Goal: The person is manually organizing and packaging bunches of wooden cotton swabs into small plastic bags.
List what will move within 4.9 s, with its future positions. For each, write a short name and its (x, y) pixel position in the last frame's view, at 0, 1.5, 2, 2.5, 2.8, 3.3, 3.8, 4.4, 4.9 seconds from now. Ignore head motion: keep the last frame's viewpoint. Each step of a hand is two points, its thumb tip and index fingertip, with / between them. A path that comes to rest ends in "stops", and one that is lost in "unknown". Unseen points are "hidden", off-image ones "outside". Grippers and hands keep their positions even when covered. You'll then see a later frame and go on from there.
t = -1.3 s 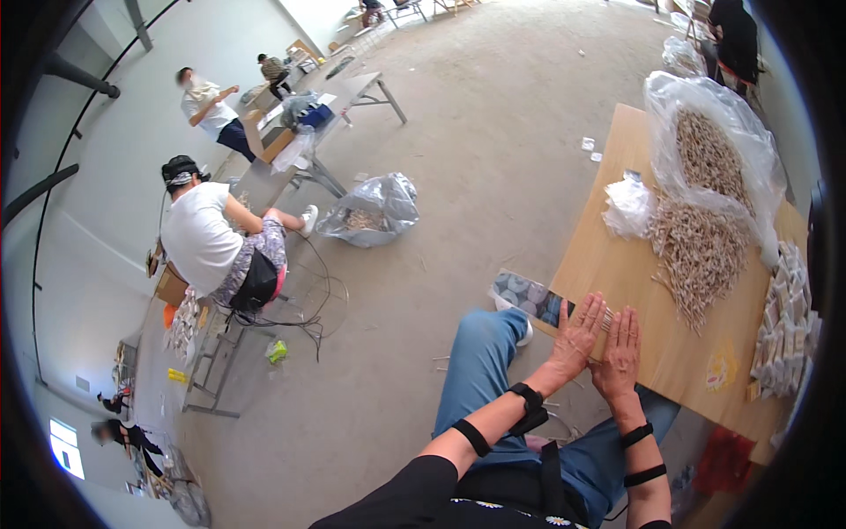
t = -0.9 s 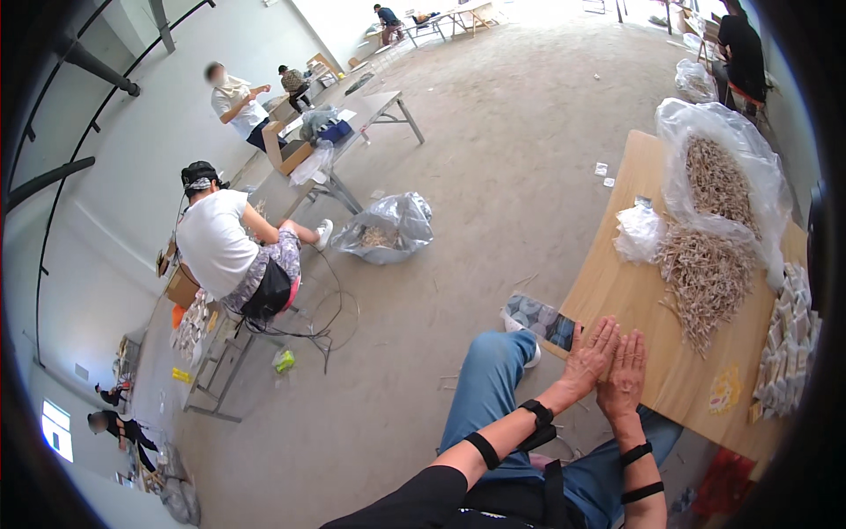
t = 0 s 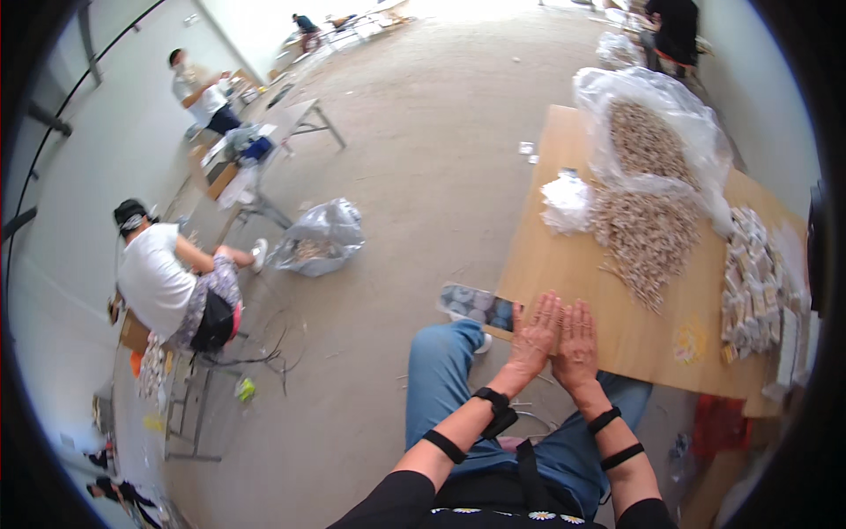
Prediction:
left hand: (548, 334)/(560, 301) (539, 365)/(552, 320) stops

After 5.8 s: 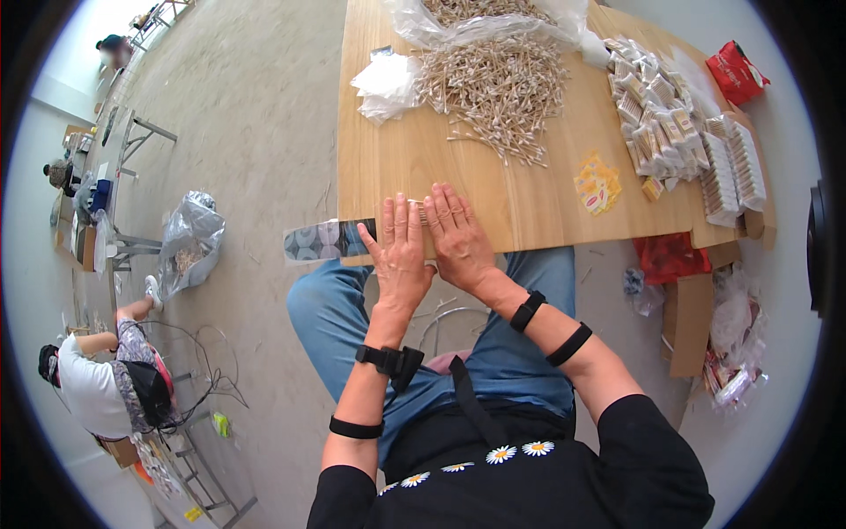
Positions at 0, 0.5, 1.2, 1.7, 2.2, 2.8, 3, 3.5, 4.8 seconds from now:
small bunch of aligned cotton swabs: (420, 213) (427, 215) (436, 218) hidden hidden hidden (441, 220) stops
single wooden cotton swab: hidden hidden hidden (476, 205) (476, 205) (468, 169) (439, 183) (437, 204) hidden
single wooden cotton swab: hidden hidden hidden hidden (468, 170) (468, 170) (462, 171) (450, 176) (437, 197)
left hand: (430, 268)/(415, 205) (436, 260)/(421, 203) (449, 269)/(431, 200) unknown
right hand: (436, 243)/(431, 198) (438, 256)/(431, 203) (486, 158)/(495, 151) (496, 147)/(497, 148) (491, 165)/(491, 162) (481, 173)/(482, 168) (460, 188)/(457, 186) (467, 174)/(468, 171) (497, 154)/(501, 153)

